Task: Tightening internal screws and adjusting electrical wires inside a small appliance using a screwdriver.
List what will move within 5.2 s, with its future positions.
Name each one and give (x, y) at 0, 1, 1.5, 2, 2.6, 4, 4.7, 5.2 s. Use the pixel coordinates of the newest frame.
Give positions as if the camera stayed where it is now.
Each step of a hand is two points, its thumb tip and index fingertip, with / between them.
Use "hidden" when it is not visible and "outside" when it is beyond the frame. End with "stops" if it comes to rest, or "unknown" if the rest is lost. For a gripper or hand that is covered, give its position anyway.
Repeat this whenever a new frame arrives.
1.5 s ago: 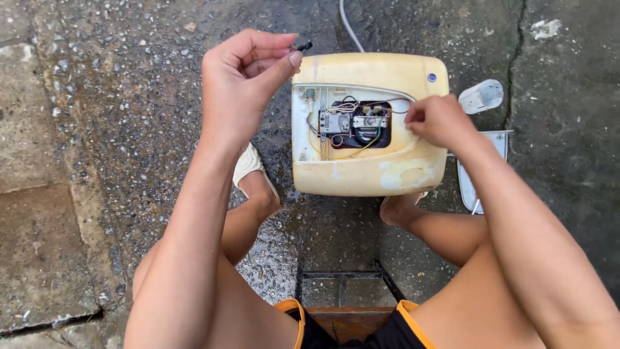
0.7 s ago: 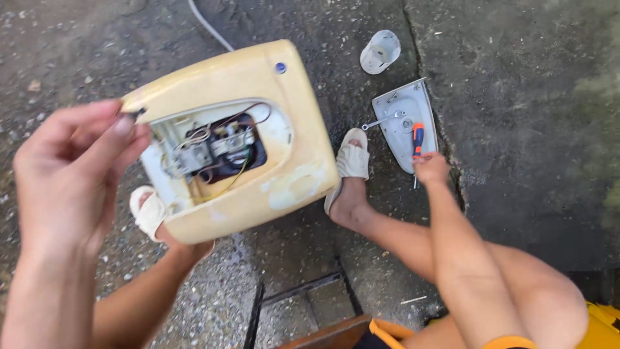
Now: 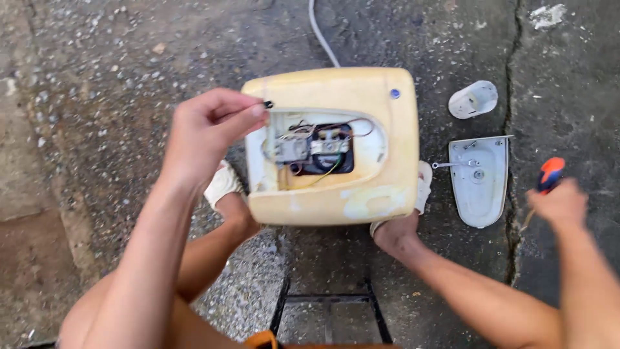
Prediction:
orange and blue screwdriver: (544, 186) (284, 109) (284, 105) (284, 97) (280, 103) (287, 92) (329, 51) (298, 99)
small black plastic cable clamp: (267, 104) (236, 127) (248, 140) (256, 149) (264, 131) (232, 148) stops
small metal screw: hidden hidden hidden hidden hidden (238, 111) (204, 78) (239, 129)
left hand: (262, 116)/(259, 105) (244, 132)/(239, 134) (246, 132)/(242, 124) (265, 149)/(257, 142) (262, 132)/(255, 130) (207, 114)/(207, 70) (191, 86)/(208, 70) (241, 133)/(238, 126)
right hand: (406, 183)/(391, 167) (285, 110)/(297, 101) (285, 111)/(297, 100) (285, 103)/(291, 94) (278, 110)/(291, 83) (300, 81)/(324, 55) (366, 33)/(393, 16) (305, 75)/(338, 70)

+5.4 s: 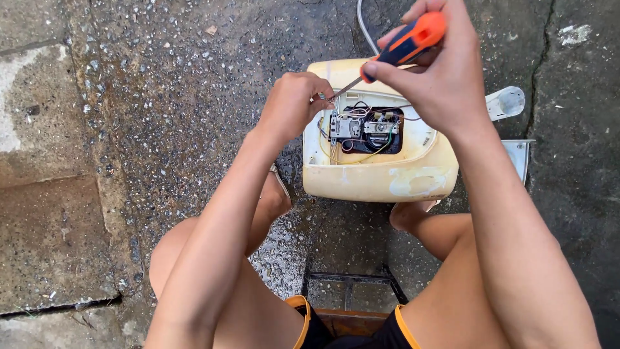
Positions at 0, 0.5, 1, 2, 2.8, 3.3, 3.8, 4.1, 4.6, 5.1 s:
orange and blue screwdriver: (384, 61) (357, 81) (356, 78) (357, 86) (360, 86) (343, 93) (346, 90) (347, 89) (349, 88) (346, 93)
left hand: (331, 107)/(331, 102) (321, 104)/(321, 111) (321, 102)/(319, 109) (322, 116)/(321, 114) (321, 105)/(318, 103) (320, 106)/(315, 106) (320, 105)/(317, 105) stops
right hand: (370, 65)/(411, 23) (346, 79)/(357, 66) (342, 77)/(353, 66) (348, 80)/(362, 69) (354, 86)/(363, 75) (340, 101)/(351, 88) (342, 86)/(363, 72) (331, 99)/(370, 83) (328, 92)/(378, 82) (343, 97)/(369, 81)

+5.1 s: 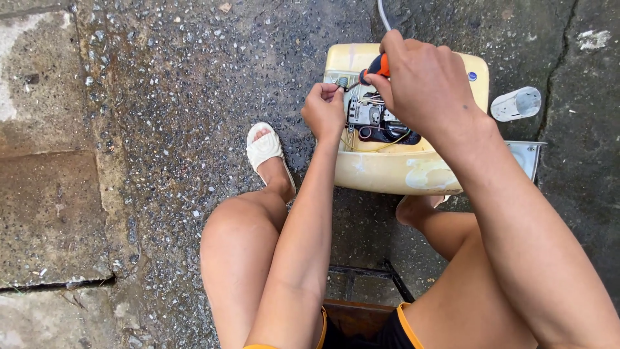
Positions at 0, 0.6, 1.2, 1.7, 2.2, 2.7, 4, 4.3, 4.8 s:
right hand: (368, 76)/(399, 59) (378, 79)/(394, 66) (373, 70)/(391, 65) (376, 71)/(378, 54) (365, 75)/(393, 61) (372, 70)/(389, 63) (371, 63)/(407, 55) (375, 76)/(393, 61) (371, 63)/(408, 47)

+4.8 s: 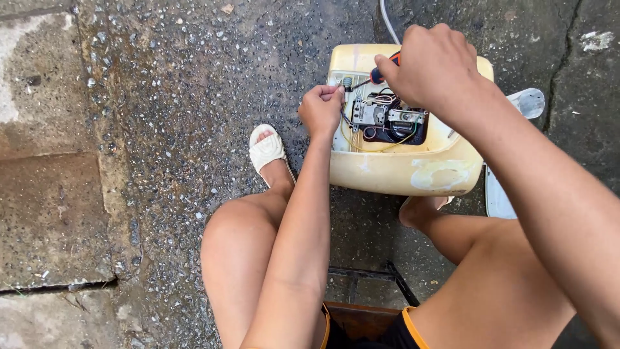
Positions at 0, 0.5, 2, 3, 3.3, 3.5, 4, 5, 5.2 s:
orange and blue screwdriver: (379, 73) (374, 73) (362, 76) (364, 76) (360, 76) (361, 79) hidden hidden (361, 73)
left hand: (341, 87)/(338, 90) (340, 86)/(339, 92) (346, 98)/(338, 89) stops
right hand: (375, 64)/(412, 47) (374, 68)/(400, 42) (365, 74)/(390, 59) (368, 80)/(370, 41) (360, 67)/(380, 67) (361, 68)/(381, 63) (368, 54)/(370, 47) (353, 81)/(367, 46) (365, 59)/(378, 42)

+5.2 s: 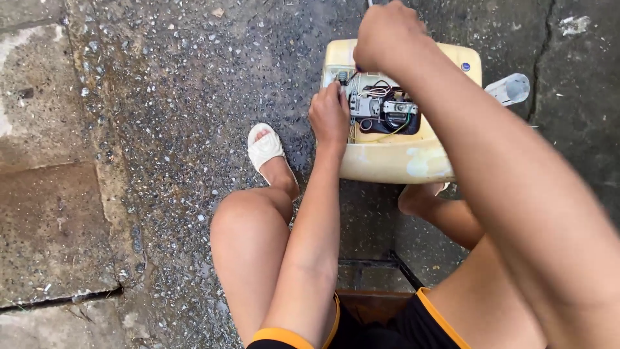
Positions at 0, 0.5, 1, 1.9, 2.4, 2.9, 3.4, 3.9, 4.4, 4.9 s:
orange and blue screwdriver: (356, 70) (358, 69) hidden hidden hidden hidden (360, 69) (361, 68) (361, 67) (402, 55)
right hand: (359, 56)/(371, 39) (363, 65)/(374, 57) (353, 77)/(366, 49) (365, 62)/(363, 60) (360, 64)/(363, 64) (361, 72)/(359, 64) (362, 59)/(366, 73) (359, 55)/(353, 53) (366, 63)/(373, 64) (400, 46)/(433, 59)

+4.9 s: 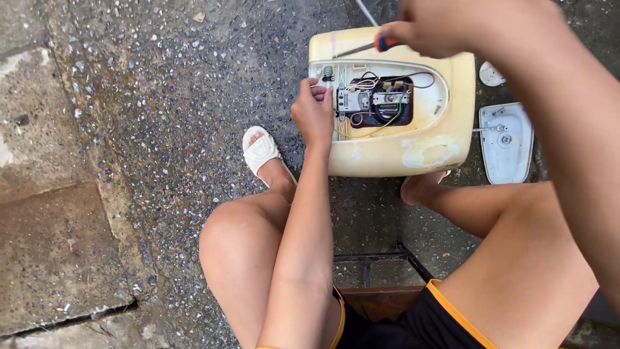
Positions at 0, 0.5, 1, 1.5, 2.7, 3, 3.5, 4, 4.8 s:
orange and blue screwdriver: (386, 43) (617, 77) outside (586, 40) (436, 56) (444, 66) (419, 25) (349, 27) (330, 39)
small metal screw: (435, 110) (440, 107) (444, 105) (455, 81) (330, 43) (349, 54) (317, 47) (328, 68) hidden
left hand: (329, 90)/(319, 84) (347, 88)/(348, 81) (423, 110)/(426, 104) (427, 87)/(431, 82) (316, 36)/(328, 24) (325, 45)/(340, 32) (317, 52)/(316, 49) (321, 69)/(319, 74) (314, 75)/(320, 72)
right hand: (382, 34)/(418, 43) (619, 78)/(610, 87) outside (592, 45)/(581, 53) (449, 61)/(437, 58) (457, 68)/(442, 69) (447, 23)/outside (330, 32)/(346, 0) (316, 50)/(327, 24)

